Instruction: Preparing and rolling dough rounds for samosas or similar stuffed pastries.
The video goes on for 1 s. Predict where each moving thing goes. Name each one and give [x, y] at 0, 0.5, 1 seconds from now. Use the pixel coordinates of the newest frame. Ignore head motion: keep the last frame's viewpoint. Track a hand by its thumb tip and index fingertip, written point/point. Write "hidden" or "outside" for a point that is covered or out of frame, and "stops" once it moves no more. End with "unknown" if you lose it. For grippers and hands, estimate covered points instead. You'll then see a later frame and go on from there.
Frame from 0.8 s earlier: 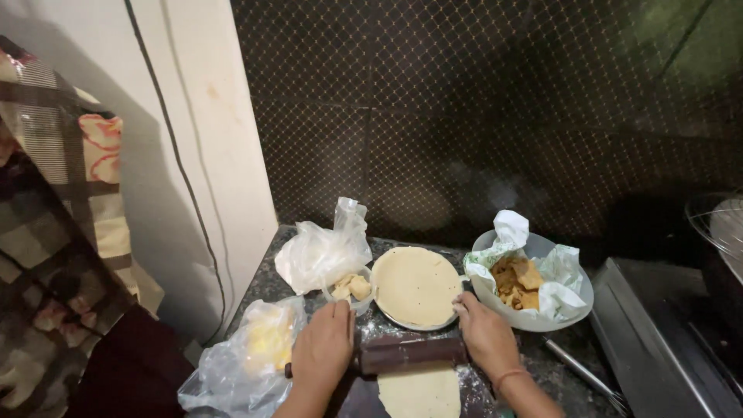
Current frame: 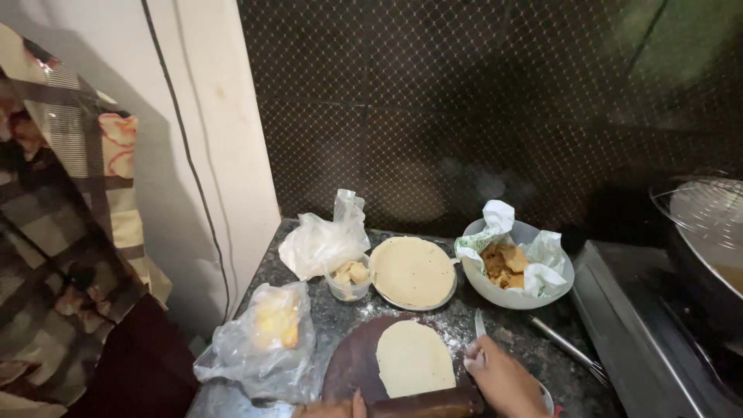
dark wooden rolling pin: [424, 406] [419, 399] [414, 391]
left hand: [357, 397]/[342, 404] [367, 406]/outside unknown
right hand: [468, 361]/[476, 351] [416, 336]/[419, 324] [463, 351]/[468, 344]

